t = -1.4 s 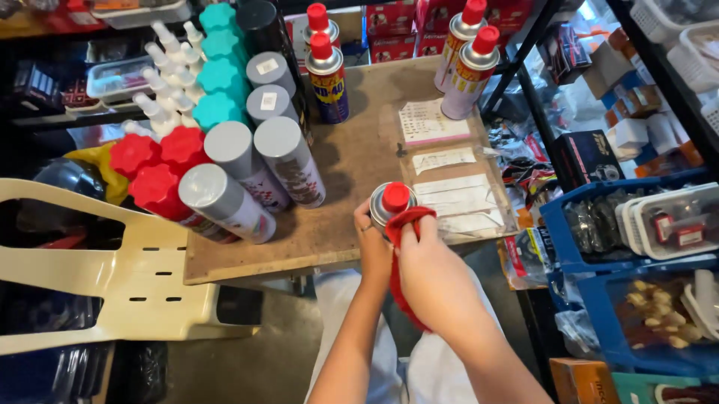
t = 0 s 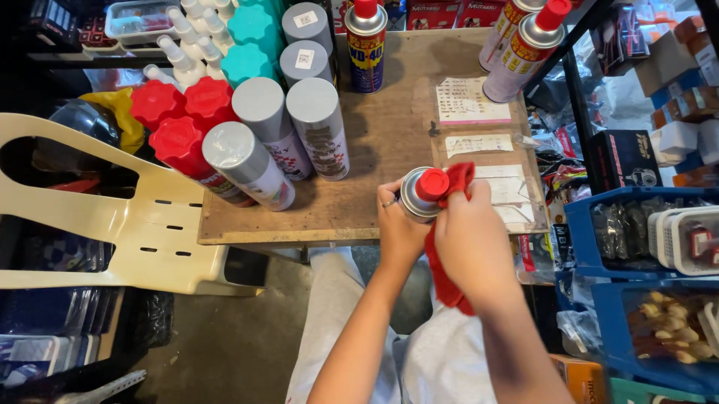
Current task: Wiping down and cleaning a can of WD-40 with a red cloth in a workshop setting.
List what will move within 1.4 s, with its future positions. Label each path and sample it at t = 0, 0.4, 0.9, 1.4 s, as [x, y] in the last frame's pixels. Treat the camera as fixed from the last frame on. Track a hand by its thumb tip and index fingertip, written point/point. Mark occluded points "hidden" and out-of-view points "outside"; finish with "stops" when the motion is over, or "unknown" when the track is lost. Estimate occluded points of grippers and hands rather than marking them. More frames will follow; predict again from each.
spray can with red cap: [425, 192] [424, 192] [413, 202] [414, 197]
red cloth: [443, 241] [442, 231] [454, 213] [456, 214]
left hand: [442, 212]/[401, 185] [441, 211]/[403, 184] [412, 236]/[406, 188] [421, 228]/[390, 175]
right hand: [449, 211]/[454, 213] [451, 223]/[455, 219] [440, 190]/[437, 191] [448, 194]/[456, 197]

